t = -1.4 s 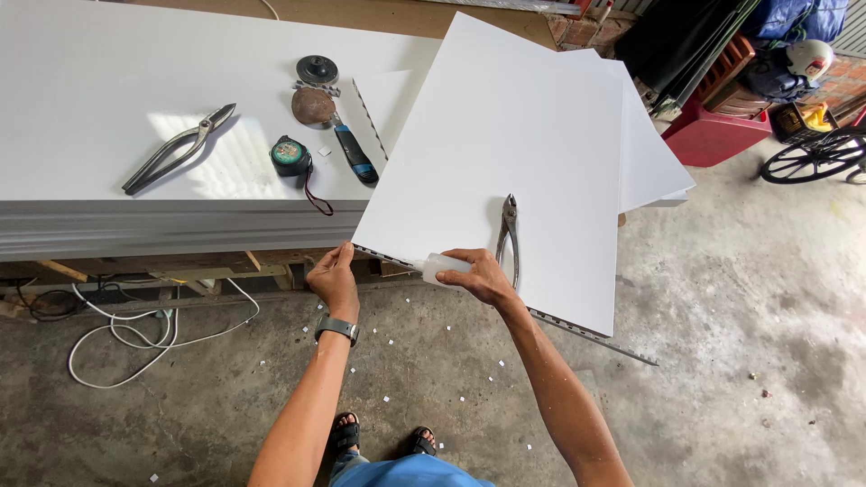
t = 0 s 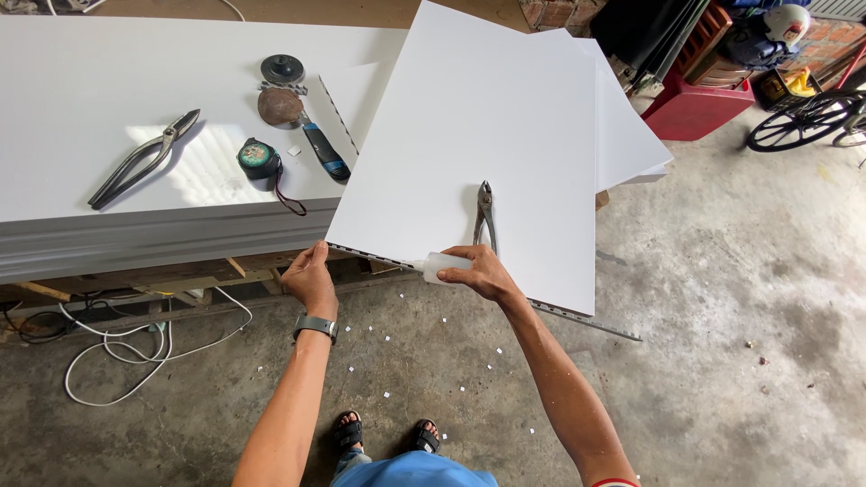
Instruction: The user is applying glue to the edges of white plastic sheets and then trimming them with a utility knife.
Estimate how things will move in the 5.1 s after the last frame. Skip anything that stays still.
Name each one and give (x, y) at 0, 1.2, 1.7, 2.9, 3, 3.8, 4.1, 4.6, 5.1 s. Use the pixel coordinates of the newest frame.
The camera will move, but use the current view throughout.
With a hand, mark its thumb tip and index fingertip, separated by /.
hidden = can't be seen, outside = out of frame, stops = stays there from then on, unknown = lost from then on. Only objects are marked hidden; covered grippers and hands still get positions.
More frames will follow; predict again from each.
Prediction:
translucent white glue bottle: (445, 268) (460, 275) (464, 278) (486, 288) (491, 290) (500, 292) (500, 294) (506, 297) (515, 300)
thin grey edge strip: (528, 304) (432, 275) (435, 277) (456, 287) (458, 288) stops
right hand: (441, 279)/(445, 257) (458, 286)/(463, 266) (460, 289)/(465, 268) (485, 301)/(485, 278) (490, 302)/(489, 280) (500, 307)/(498, 283) (498, 309)/(496, 285) (505, 311)/(504, 286) (516, 313)/(512, 291)

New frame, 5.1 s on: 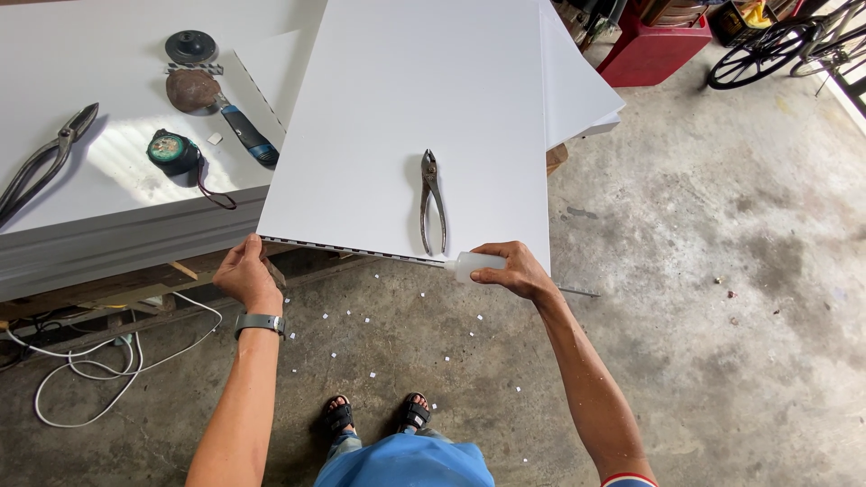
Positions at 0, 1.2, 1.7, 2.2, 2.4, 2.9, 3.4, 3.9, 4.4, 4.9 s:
translucent white glue bottle: (476, 266) (482, 267) (496, 270) (499, 274) (501, 275) (516, 276) (519, 280) (531, 280) (536, 283) (546, 284)
thin grey edge strip: (428, 264) (416, 259) (415, 259) (413, 259) (413, 259) (409, 259) (407, 259) (405, 258) stops
left hand: (253, 235)/(253, 235) (242, 231)/(246, 233) (241, 233)/(245, 234) (240, 234)/(243, 236) (239, 234)/(242, 236) (237, 234)/(240, 236) (236, 233)/(237, 235) stops
right hand: (477, 280)/(475, 258) (480, 280)/(478, 258) (495, 285)/(492, 261) (497, 288)/(497, 262) (499, 289)/(498, 262) (518, 289)/(513, 267) (519, 293)/(516, 269) (533, 295)/(527, 270) (538, 298)/(532, 273) (547, 299)/(540, 275)

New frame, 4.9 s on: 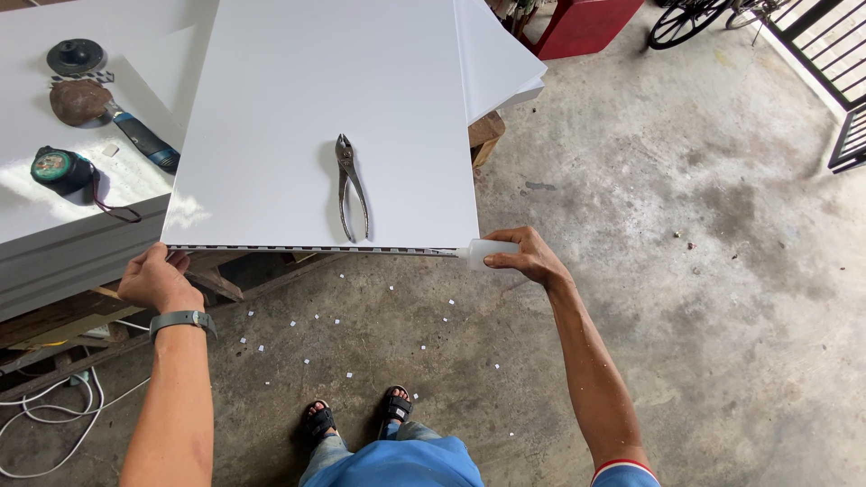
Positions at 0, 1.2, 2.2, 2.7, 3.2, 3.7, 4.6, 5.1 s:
translucent white glue bottle: (489, 253) (508, 260) (522, 265) (523, 266) (531, 267) (533, 267) (550, 267) (550, 255)
right hand: (489, 267)/(484, 245) (511, 271)/(505, 248) (525, 275)/(519, 254) (527, 276)/(521, 255) (536, 278)/(528, 257) (536, 276)/(530, 257) (551, 276)/(544, 257) (557, 274)/(543, 237)

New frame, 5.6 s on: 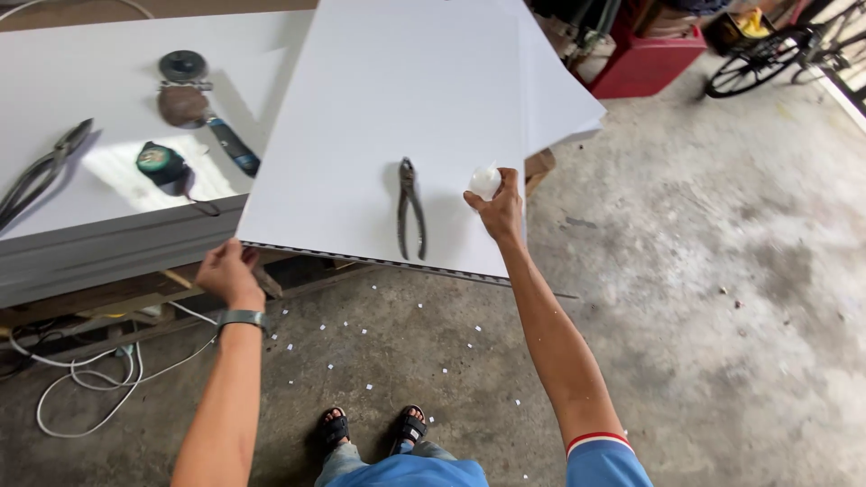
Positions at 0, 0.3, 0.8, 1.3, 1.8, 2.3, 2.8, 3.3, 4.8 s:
translucent white glue bottle: (484, 184) (481, 175) (468, 167) stops
thin grey edge strip: (409, 266) (419, 265) (423, 262) (407, 261) (404, 260) (403, 259) (398, 256) (397, 256) (383, 260)
left hand: (234, 241)/(234, 244) (244, 239)/(245, 240) (258, 238)/(259, 239) (259, 235)/(261, 238) (260, 232)/(263, 238) (257, 235)/(259, 238) (255, 237)/(251, 237) (269, 244)/(271, 224) (253, 246)/(256, 232)
right hand: (466, 194)/(495, 174) (459, 188)/(498, 163) (295, 264)/(313, 218) (290, 250)/(307, 217) (285, 247)/(309, 218) (286, 246)/(309, 218) (285, 246)/(307, 218) (286, 244)/(309, 218) (398, 261)/(461, 238)

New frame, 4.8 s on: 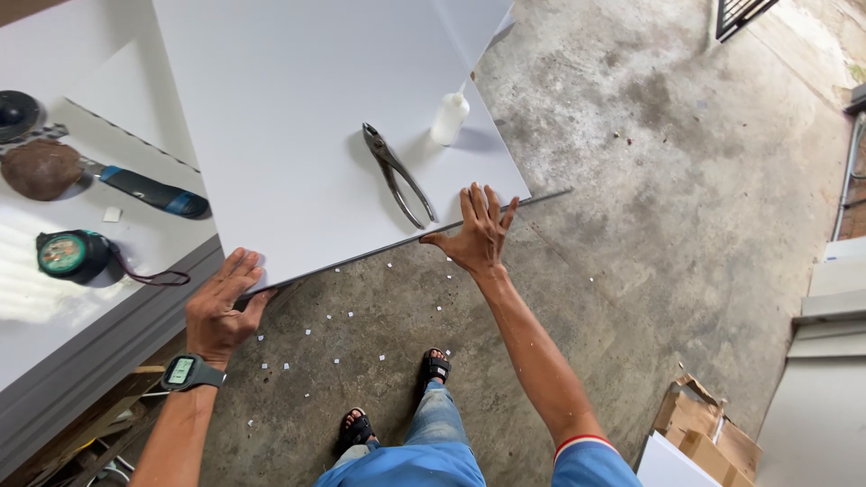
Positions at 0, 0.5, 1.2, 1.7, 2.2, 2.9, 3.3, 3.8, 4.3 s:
left hand: (265, 289)/(262, 272) (276, 283)/(263, 270) (391, 249)/(359, 218) (411, 244)/(371, 200) (408, 237)/(385, 209) (403, 235)/(385, 213) (400, 234)/(381, 214) (402, 235)/(397, 215) (403, 235)/(397, 216)
right hand: (421, 238)/(468, 189) (423, 237)/(461, 194) (420, 236)/(460, 194) (420, 235)/(457, 194) (412, 236)/(417, 225) (453, 221)/(493, 166) (483, 219)/(503, 172) (486, 212)/(505, 175) (427, 237)/(432, 216)

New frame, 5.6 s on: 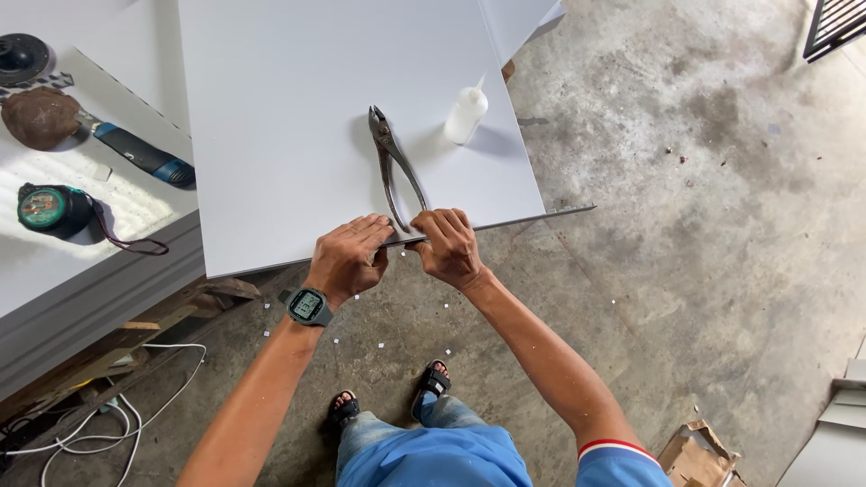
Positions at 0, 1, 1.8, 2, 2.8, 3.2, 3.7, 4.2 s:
thin grey edge strip: (401, 242) (395, 237) (402, 240) (403, 238) (421, 235) (406, 236) (378, 240) (379, 240)
left hand: (382, 245)/(391, 230) (384, 235)/(387, 228) (378, 245)/(381, 230) (380, 248)/(373, 220) (370, 246)/(363, 214) (364, 241)/(371, 219) stops
right hand: (415, 239)/(417, 225) (410, 237)/(419, 204) (514, 228)/(531, 164) (511, 222)/(524, 166) (540, 220)/(538, 168) (515, 222)/(525, 172) (381, 239)/(382, 218) (379, 235)/(382, 218)

